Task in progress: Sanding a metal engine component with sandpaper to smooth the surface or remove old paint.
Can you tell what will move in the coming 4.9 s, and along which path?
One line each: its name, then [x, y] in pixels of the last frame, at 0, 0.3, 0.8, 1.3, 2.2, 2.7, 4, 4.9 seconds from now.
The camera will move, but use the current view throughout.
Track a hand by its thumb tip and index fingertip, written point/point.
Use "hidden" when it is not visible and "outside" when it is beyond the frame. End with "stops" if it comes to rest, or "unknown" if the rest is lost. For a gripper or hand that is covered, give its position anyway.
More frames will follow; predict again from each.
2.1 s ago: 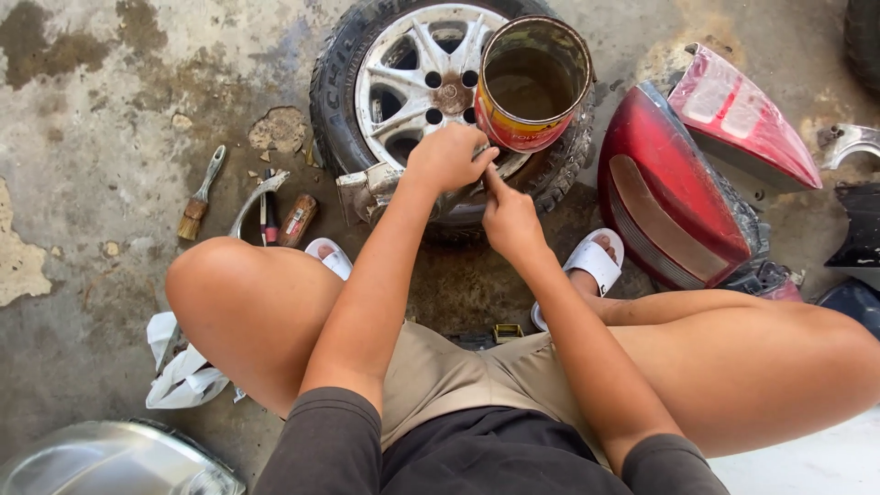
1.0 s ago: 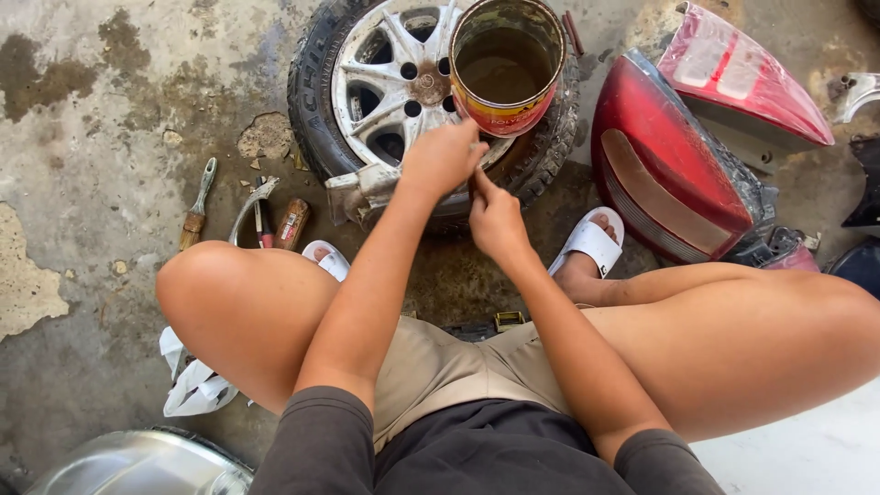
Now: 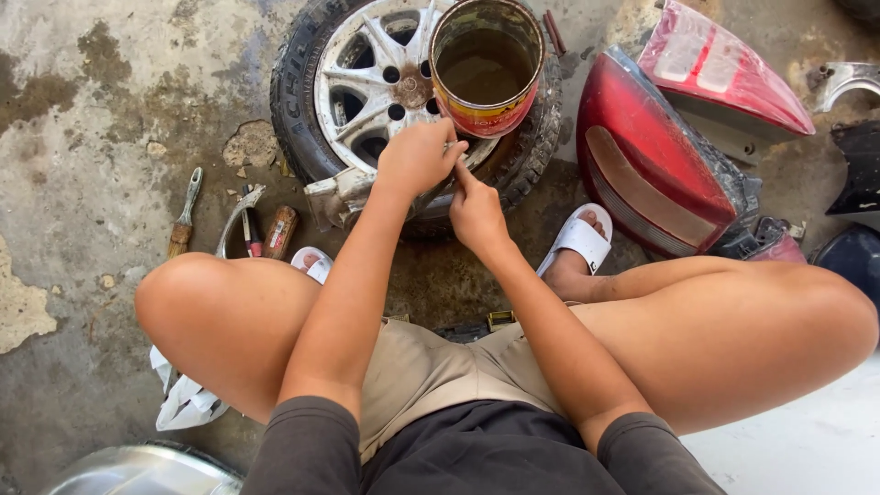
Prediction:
folded reddish-brown sandpaper: [458, 165] [460, 166] [456, 161] [456, 153] [448, 151] [452, 155] [438, 151] [447, 159]
left hand: [459, 147]/[444, 146] [461, 151]/[447, 150] [457, 150]/[441, 149] [455, 141]/[441, 141] [448, 128]/[430, 130] [453, 142]/[437, 143] [406, 143]/[393, 155] [448, 146]/[432, 152]

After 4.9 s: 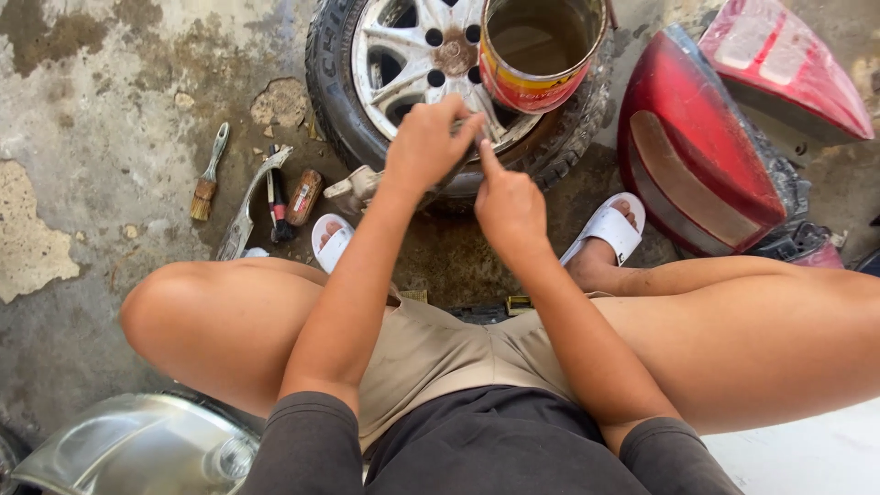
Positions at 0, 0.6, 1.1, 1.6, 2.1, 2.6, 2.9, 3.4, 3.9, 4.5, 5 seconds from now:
folded reddish-brown sandpaper: [483, 139] [471, 130] [475, 119] [476, 124] [477, 132] [465, 126] [458, 127] [437, 126] [429, 121] [442, 123] [451, 130]
left hand: [487, 126]/[468, 130] [463, 99]/[444, 109] [457, 101]/[438, 113] [480, 102]/[456, 112] [458, 93]/[441, 107] [436, 98]/[421, 114] [416, 88]/[407, 105] [409, 87]/[401, 106] [400, 80]/[391, 94] [421, 89]/[409, 100] [423, 99]/[409, 108]
right hand: [491, 178]/[483, 144] [483, 183]/[481, 138] [495, 161]/[486, 129] [484, 171]/[482, 133] [459, 170]/[469, 123] [452, 163]/[453, 115] [452, 170]/[444, 119] [447, 170]/[444, 125] [451, 181]/[442, 132] [461, 172]/[448, 126] [459, 178]/[449, 127]

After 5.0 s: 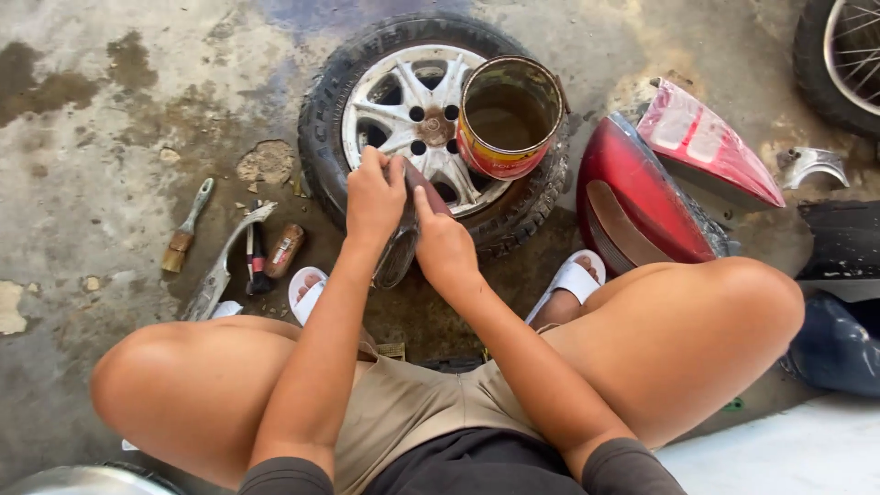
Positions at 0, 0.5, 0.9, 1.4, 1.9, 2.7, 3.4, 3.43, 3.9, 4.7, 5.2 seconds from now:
silver metal engine component: [397, 231] [402, 229] [397, 221] [400, 218] stops
folded reddish-brown sandpaper: [424, 188] [434, 154] [431, 171] [437, 175] [457, 174] [472, 182] [469, 174] stops
left hand: [399, 162]/[387, 169] [416, 173]/[405, 183] [403, 168]/[399, 176] [412, 169]/[410, 163] [429, 188]/[441, 165] [455, 185]/[464, 168] [459, 196]/[471, 177] [456, 192]/[467, 174] [458, 202]/[471, 182] [454, 196]/[464, 178] [448, 196]/[457, 175]
right hand: [431, 231]/[422, 186] [450, 186]/[441, 157] [447, 199]/[440, 175] [453, 201]/[446, 178] [471, 197]/[462, 176] [481, 224]/[475, 195] [482, 209]/[475, 184] [481, 211]/[474, 185] [483, 209]/[478, 186] [476, 213]/[471, 186] [488, 200]/[482, 178]

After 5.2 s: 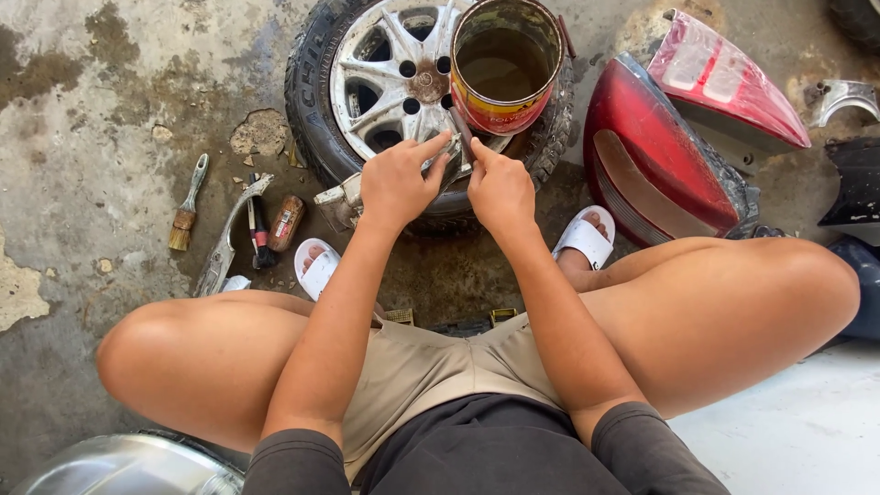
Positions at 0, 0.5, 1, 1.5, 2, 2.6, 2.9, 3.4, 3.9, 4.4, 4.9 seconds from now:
folded reddish-brown sandpaper: [463, 135] [468, 143] [463, 147] [460, 137] [418, 139] [412, 149] [411, 151] [413, 150] [414, 153] [433, 129] [440, 129]
left hand: [440, 160]/[450, 137] [459, 171]/[469, 149] [450, 165]/[464, 148] [450, 162]/[459, 143] [432, 148]/[433, 123] [393, 136]/[384, 111] [396, 138]/[385, 114] [395, 133]/[385, 107] [397, 134]/[387, 113] [420, 155]/[414, 128] [417, 144]/[410, 115]
right hand: [483, 163]/[477, 139] [480, 181]/[471, 156] [482, 187]/[473, 159] [474, 181]/[467, 151] [459, 183]/[453, 155] [419, 192]/[411, 167] [424, 194]/[415, 164] [427, 197]/[416, 167] [425, 204]/[416, 171] [444, 158]/[436, 140] [455, 153]/[448, 139]

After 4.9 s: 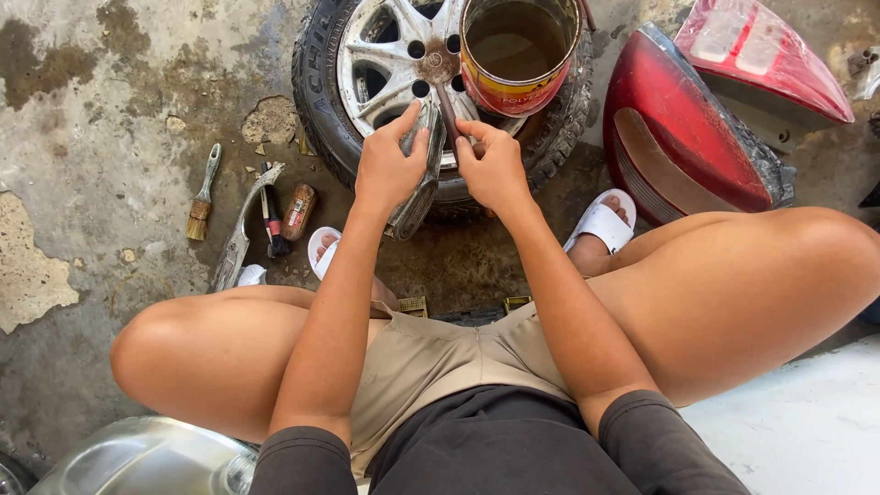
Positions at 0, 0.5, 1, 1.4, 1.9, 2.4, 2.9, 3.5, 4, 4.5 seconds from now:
folded reddish-brown sandpaper: [448, 115] [449, 124] [437, 129] [429, 137] [433, 138] [444, 119] [446, 120] [458, 119] [462, 124] [459, 111]
left hand: [423, 133]/[416, 103] [420, 130]/[415, 100] [412, 123]/[404, 98] [407, 116]/[397, 94] [413, 122]/[405, 97] [425, 139]/[422, 110] [400, 145]/[410, 114] [436, 139]/[437, 116] [447, 139]/[445, 121] [448, 146]/[448, 121]
right hand: [464, 141]/[458, 126] [459, 152]/[452, 133] [449, 169]/[439, 145] [443, 192]/[441, 154] [444, 184]/[437, 154] [454, 153]/[442, 133] [463, 150]/[452, 135] [463, 161]/[457, 138] [463, 165]/[458, 141] [471, 146]/[460, 134]

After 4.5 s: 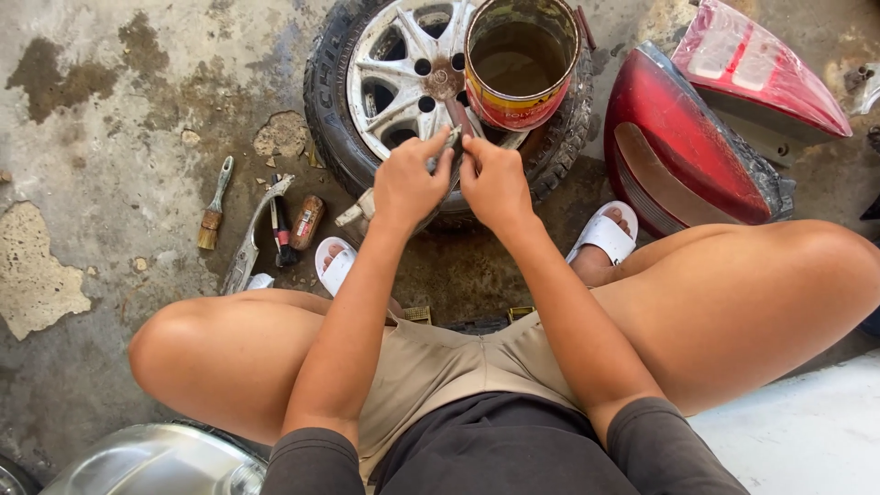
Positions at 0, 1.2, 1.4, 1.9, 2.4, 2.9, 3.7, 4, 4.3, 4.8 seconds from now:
folded reddish-brown sandpaper: [459, 121] [468, 121] [438, 141] [438, 136] [445, 116] [461, 125] [472, 124] [476, 127] [468, 134] [492, 128]
left hand: [449, 154]/[449, 131] [431, 142]/[428, 122] [421, 138]/[418, 117] [424, 139]/[422, 114] [431, 150]/[434, 125] [450, 158]/[448, 144] [462, 168]/[456, 147] [463, 169]/[454, 152] [454, 158]/[449, 141] [438, 154]/[431, 136]
right hand: [472, 155]/[461, 143] [478, 156]/[472, 138] [448, 175]/[441, 155] [439, 176]/[432, 149] [452, 153]/[445, 131] [478, 158]/[467, 137] [486, 162]/[480, 136] [490, 171]/[484, 144] [484, 179]/[478, 149] [509, 164]/[504, 137]

